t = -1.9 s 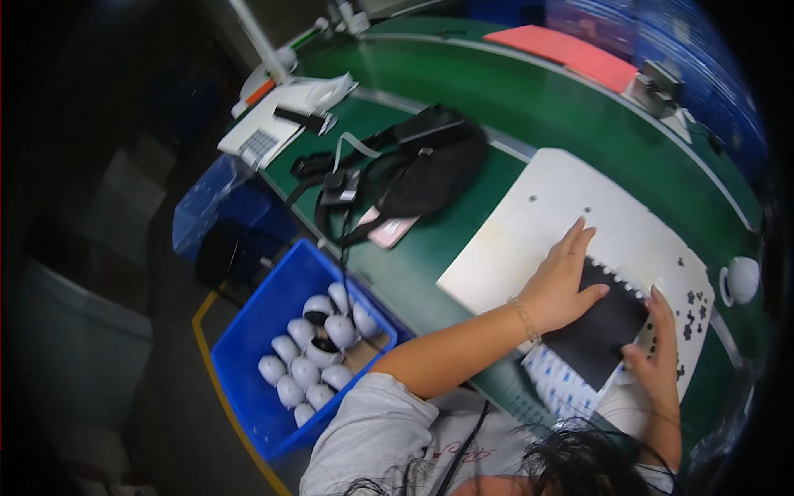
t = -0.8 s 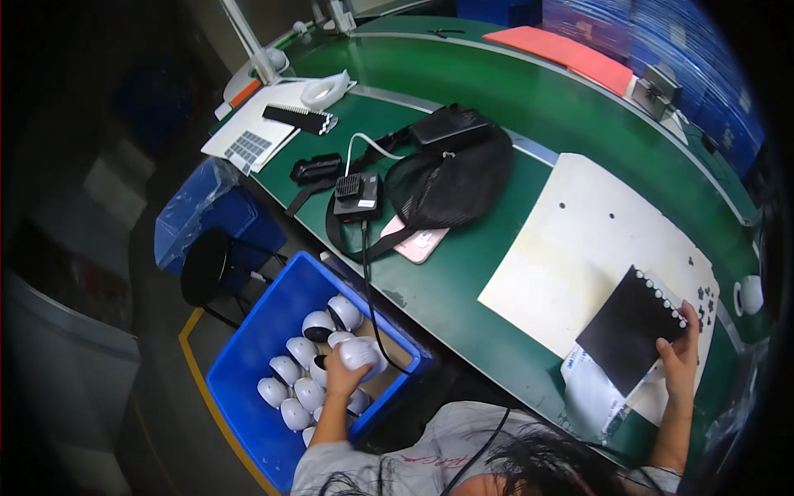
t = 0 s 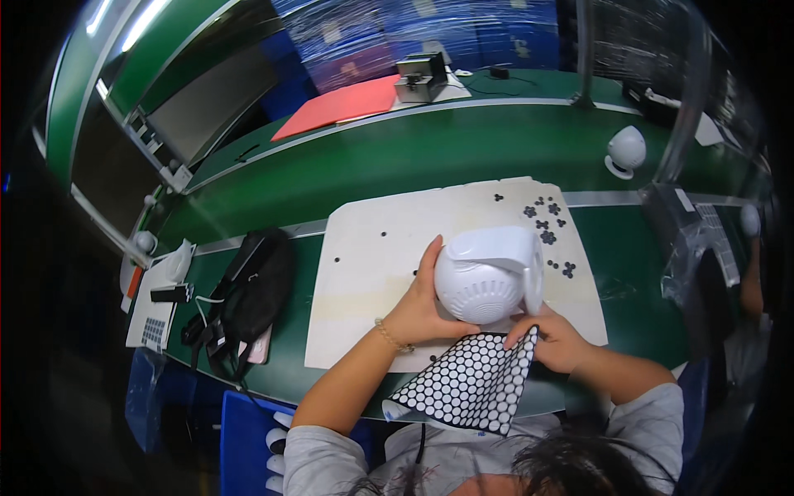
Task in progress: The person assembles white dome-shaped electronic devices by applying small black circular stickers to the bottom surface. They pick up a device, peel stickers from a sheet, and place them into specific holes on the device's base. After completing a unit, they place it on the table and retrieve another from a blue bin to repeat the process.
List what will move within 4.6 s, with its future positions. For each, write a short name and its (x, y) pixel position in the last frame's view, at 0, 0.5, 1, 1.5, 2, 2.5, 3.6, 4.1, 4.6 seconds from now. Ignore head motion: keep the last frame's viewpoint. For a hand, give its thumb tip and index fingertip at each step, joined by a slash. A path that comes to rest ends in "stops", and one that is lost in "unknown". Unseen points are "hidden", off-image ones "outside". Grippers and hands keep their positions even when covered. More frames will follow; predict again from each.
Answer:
black sticker sheet: (471, 384) (480, 386) (531, 414) (455, 382) (474, 354) (468, 364) (463, 367) (474, 366) (475, 368)
left hand: (472, 337)/(433, 240) (464, 324)/(444, 260) (409, 405)/(414, 324) (436, 369)/(411, 332) (448, 343)/(435, 333) (442, 355)/(436, 345) (448, 361)/(447, 345) (448, 363)/(455, 347) (443, 371)/(454, 352)
right hand: (516, 351)/(509, 348) (527, 345)/(522, 348) (556, 372)/(546, 366) (506, 352)/(502, 324) (509, 332)/(501, 318) (531, 315)/(527, 308) (487, 350)/(481, 328) (518, 259)/(520, 200) (514, 259)/(511, 200)

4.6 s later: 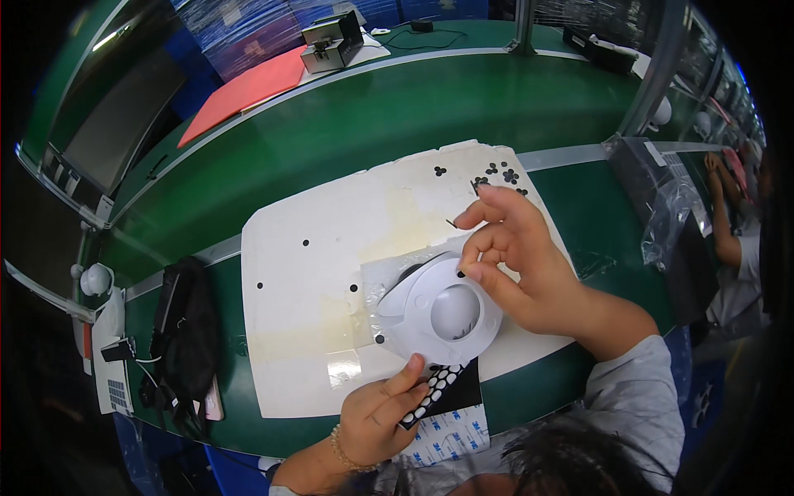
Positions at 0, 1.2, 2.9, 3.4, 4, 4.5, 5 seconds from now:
black sticker sheet: (449, 397) (453, 392) (448, 388) (448, 390) (445, 387) (437, 347) (446, 328)
white dome-shaped device: (440, 310) (425, 310) (442, 320) (445, 323) (451, 330) (531, 101) (614, 112)
small black round sticker: (450, 223) (451, 289) (453, 345) (453, 345) (453, 345) hidden hidden
left hand: (412, 404)/(421, 387) (417, 395)/(424, 379) (425, 390)/(420, 380) (422, 391)/(419, 380) (421, 390)/(415, 379) (398, 335)/(384, 322) (382, 321)/(344, 291)
right hand: (481, 271)/(470, 194) (473, 323)/(462, 302) (501, 322)/(501, 315) (497, 321)/(497, 311) (485, 314)/(473, 302) (524, 130)/(519, 119) (499, 186)/(491, 167)

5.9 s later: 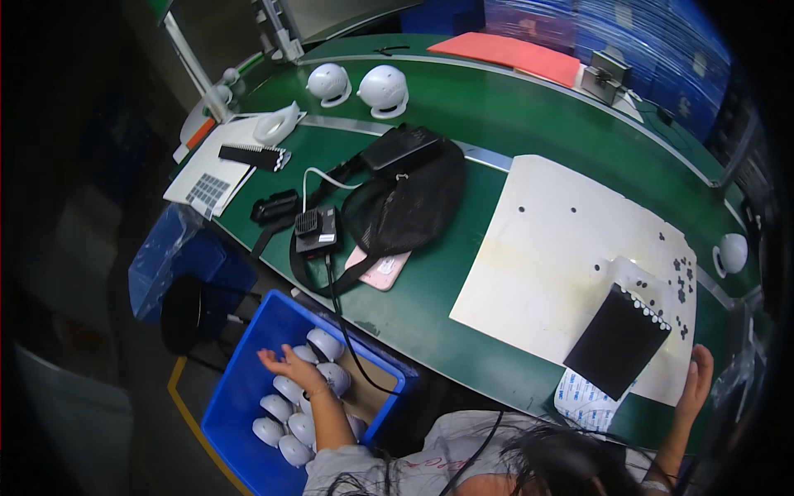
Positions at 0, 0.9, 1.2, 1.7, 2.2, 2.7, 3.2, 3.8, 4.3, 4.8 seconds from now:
black sticker sheet: (614, 347) (578, 347) (568, 363) (563, 363) (561, 359) (571, 370) (566, 320) (566, 404) (583, 360) (581, 366)
white dome-shaped device: (383, 91) (383, 91) (383, 91) (383, 91) (383, 91) (383, 91) (497, 102) (681, 302) stops
left hand: (290, 347)/(265, 348) (605, 326)/(614, 293) (597, 330)/(604, 318) (596, 337)/(604, 326) (594, 333)/(602, 322) (600, 323)/(603, 316) (569, 266)/(575, 254) (613, 389)/(619, 373) (622, 337)/(620, 322) (617, 344)/(611, 336)
right hand: (692, 366)/(698, 346) (637, 337)/(643, 314) (637, 341)/(637, 328) (631, 348)/(633, 330) (632, 343)/(631, 327) (578, 220)/(562, 208) (471, 145)/(478, 123) (686, 282)/(675, 270) (681, 352)/(689, 320) (675, 349)/(680, 338)

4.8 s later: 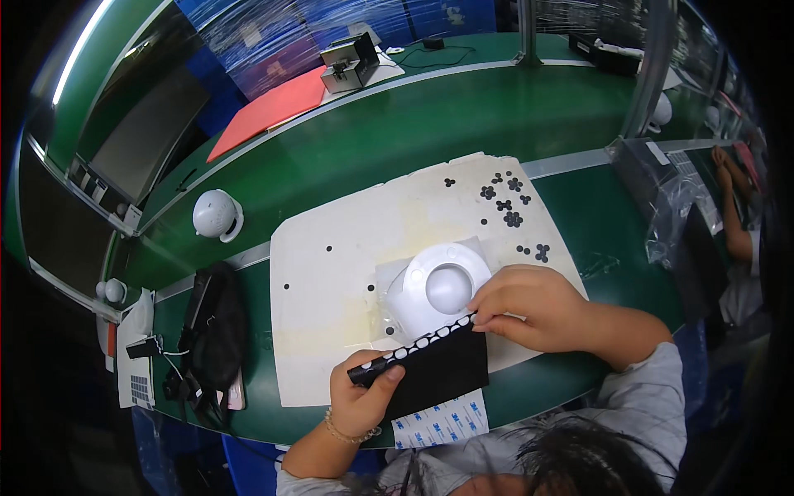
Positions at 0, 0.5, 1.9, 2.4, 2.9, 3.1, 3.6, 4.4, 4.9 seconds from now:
black sticker sheet: (434, 372) (428, 378) (446, 375) (449, 377) (450, 377) (453, 376) stops
white dome-shaped device: (439, 289) (439, 289) (430, 297) (424, 304) (438, 297) (433, 294) (434, 292) (442, 292) (444, 291)
small black round sticker: hidden hidden hidden hidden (464, 307) (463, 314) (461, 329) stops
left hand: (398, 369)/(393, 361) (401, 370)/(396, 368) (422, 389)/(432, 367) (425, 388)/(437, 363) (419, 388)/(436, 360) (424, 381)/(438, 359) stops
right hand: (485, 330)/(479, 316) (484, 351)/(470, 336) (476, 274)/(444, 243) (441, 287)/(422, 232) (474, 318)/(470, 306) (471, 331)/(475, 326) (468, 327)/(473, 323) (475, 338)/(474, 321) (487, 350)/(487, 346)

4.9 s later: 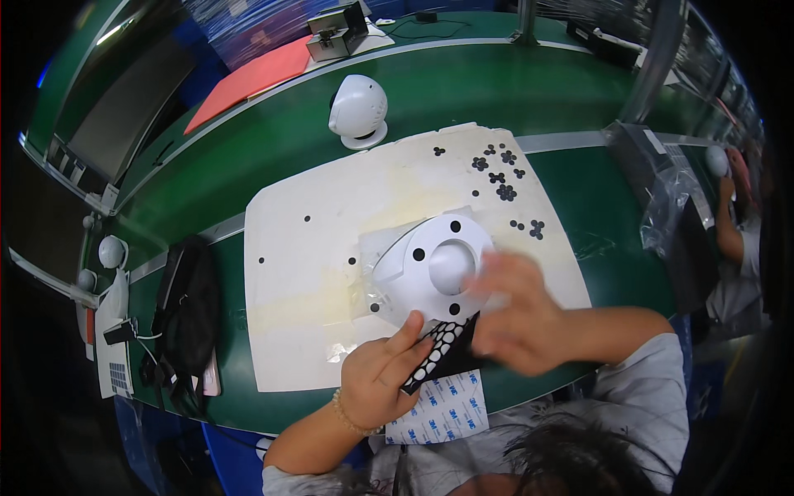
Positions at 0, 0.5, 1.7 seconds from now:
white dome-shaped device: (434, 269) (436, 270) (479, 181)
right hand: (482, 338)/(483, 333) (496, 284)/(495, 277) (531, 170)/(518, 170)

